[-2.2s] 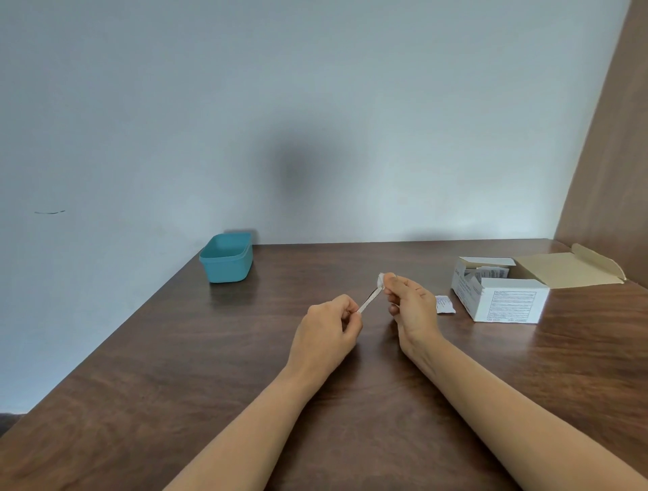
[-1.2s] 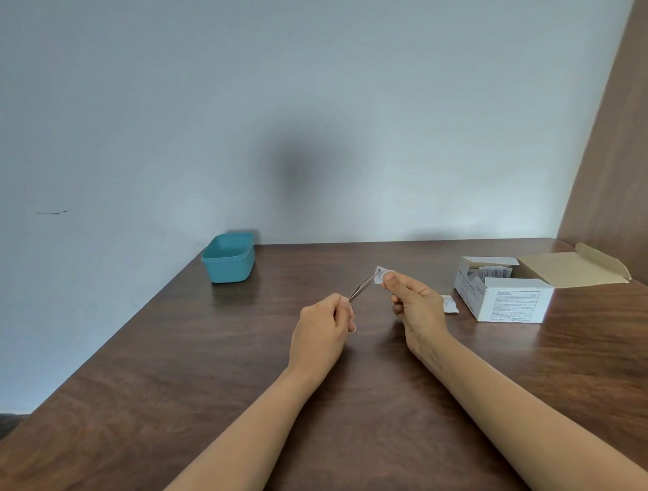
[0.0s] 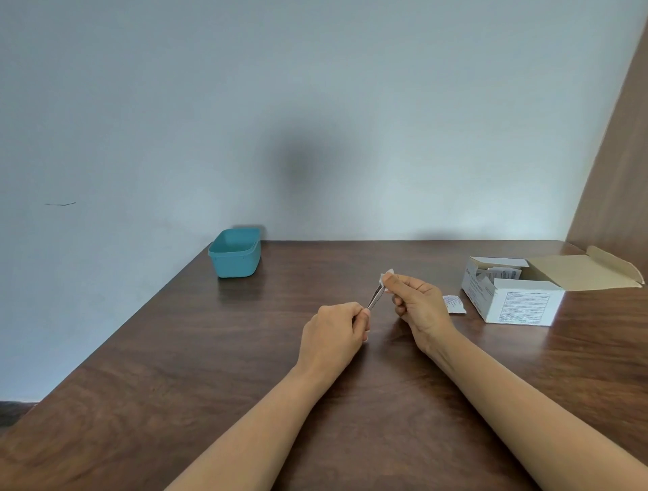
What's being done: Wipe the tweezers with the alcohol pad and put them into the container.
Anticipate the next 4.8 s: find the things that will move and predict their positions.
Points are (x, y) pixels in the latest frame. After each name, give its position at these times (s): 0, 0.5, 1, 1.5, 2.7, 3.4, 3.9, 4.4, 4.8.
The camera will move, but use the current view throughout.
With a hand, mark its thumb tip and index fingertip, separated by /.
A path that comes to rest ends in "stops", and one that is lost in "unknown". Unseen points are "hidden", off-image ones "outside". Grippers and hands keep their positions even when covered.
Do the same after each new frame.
metal tweezers: (375, 299) (368, 285) (373, 280) (379, 301) (379, 286) (376, 301) (368, 287) (376, 303) (380, 297)
white alcohol pad: (386, 276) (364, 294) (370, 289) (386, 281) (374, 288) (388, 285) (363, 296) (381, 286) (397, 278)
left hand: (364, 306)/(364, 326) (360, 305)/(363, 326) (363, 304)/(363, 318) (372, 315)/(372, 319) (368, 314)/(363, 319) (368, 312)/(364, 317) (361, 311)/(355, 316) (369, 315)/(365, 322) (369, 312)/(364, 322)
right hand: (381, 274)/(379, 280) (359, 292)/(361, 303) (365, 286)/(366, 294) (382, 276)/(378, 285) (372, 282)/(380, 303) (385, 278)/(384, 293) (356, 295)/(358, 311) (380, 281)/(383, 299) (398, 273)/(397, 279)

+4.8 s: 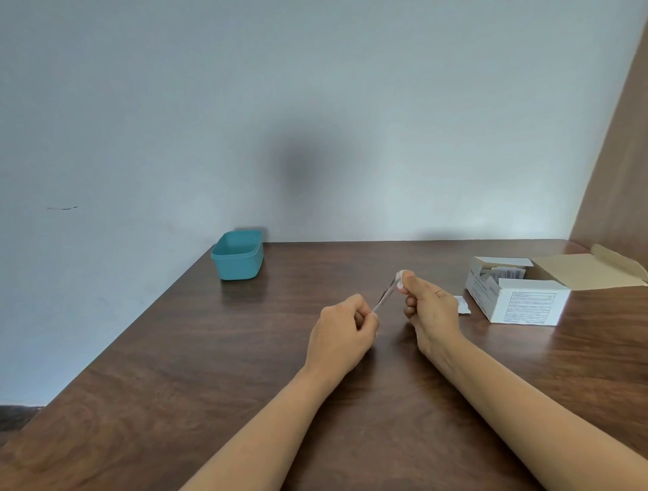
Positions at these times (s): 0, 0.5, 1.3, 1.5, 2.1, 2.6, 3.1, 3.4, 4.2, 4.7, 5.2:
metal tweezers: (384, 298) (368, 265) (373, 278) (381, 272) (359, 284) (350, 286) (344, 286) (352, 286) (377, 272) (388, 270) (376, 274)
white alcohol pad: (401, 278) (375, 284) (365, 296) (375, 290) (358, 307) (356, 313) (350, 308) (353, 312) (369, 286) (385, 267) (424, 262)
left hand: (373, 313)/(368, 323) (362, 294)/(369, 297) (370, 301)/(372, 316) (370, 296)/(371, 316) (353, 282)/(361, 282) (352, 283)/(357, 281) (347, 283)/(345, 279) (355, 288)/(355, 292) (371, 297)/(379, 305) (380, 295)/(382, 300) (365, 294)/(367, 306)
right hand: (402, 274)/(401, 279) (378, 281)/(373, 282) (365, 290)/(360, 294) (372, 281)/(369, 296) (354, 304)/(349, 313) (350, 307)/(353, 320) (349, 308)/(349, 310) (351, 305)/(350, 311) (369, 287)/(362, 287) (387, 269)/(377, 268) (422, 258)/(417, 260)

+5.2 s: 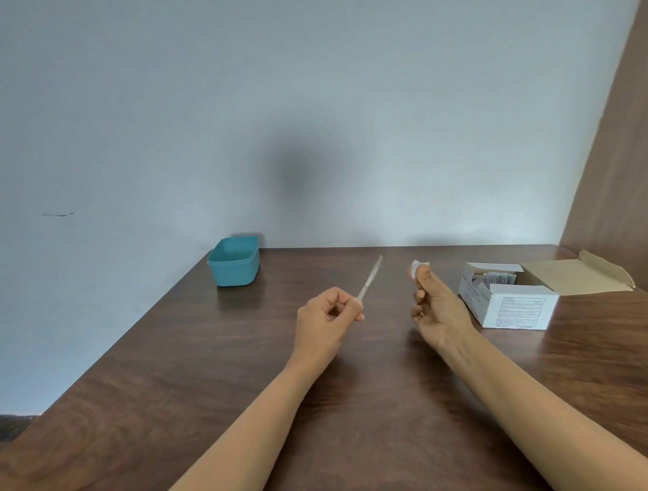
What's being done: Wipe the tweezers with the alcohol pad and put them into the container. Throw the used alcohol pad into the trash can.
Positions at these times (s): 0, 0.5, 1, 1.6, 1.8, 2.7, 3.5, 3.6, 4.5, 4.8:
metal tweezers: (370, 280) (371, 281) (374, 303) (277, 248) hidden hidden hidden hidden hidden hidden
white alcohol pad: (417, 268) (363, 294) (389, 289) (345, 280) (320, 281) (316, 280) (332, 279) (343, 284) (423, 323) (428, 322)
left hand: (359, 300)/(361, 312) (353, 302)/(347, 315) (356, 317)/(354, 327) (266, 256)/(264, 269) (221, 231)/(221, 239) (223, 256)/(219, 248) (311, 243)/(302, 258) (326, 256)/(322, 275) (419, 316)/(422, 316) (427, 303)/(428, 313)
right hand: (415, 264)/(411, 266) (361, 295)/(361, 293) (385, 281)/(387, 289) (343, 275)/(343, 282) (319, 273)/(318, 282) (316, 273)/(316, 280) (329, 281)/(330, 278) (338, 289)/(341, 283) (421, 329)/(421, 319) (432, 317)/(429, 313)

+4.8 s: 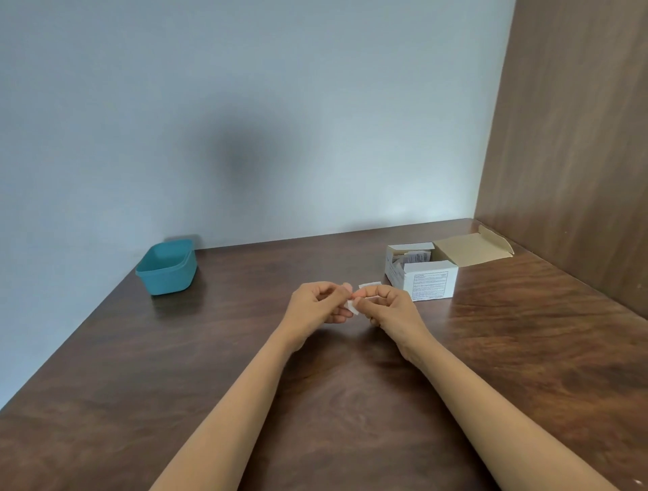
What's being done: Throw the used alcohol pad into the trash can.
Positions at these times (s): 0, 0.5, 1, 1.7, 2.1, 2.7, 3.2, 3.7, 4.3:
printed white pad wrapper: (370, 285) (370, 285) (372, 290) (354, 295) (358, 299) (360, 302) (357, 305) (360, 304) (366, 314)
left hand: (349, 289)/(352, 298) (350, 299)/(352, 295) (364, 277)/(356, 273) (347, 294)/(348, 289) (360, 296)/(361, 289) (356, 301)/(360, 294) (354, 296)/(361, 298) (357, 304)/(347, 295) (357, 313)/(360, 317)
right hand: (354, 301)/(351, 298) (352, 307)/(358, 297) (380, 292)/(380, 285) (360, 293)/(366, 290) (358, 299)/(361, 294) (363, 305)/(362, 294) (372, 303)/(363, 297) (362, 298)/(361, 291) (368, 314)/(368, 312)

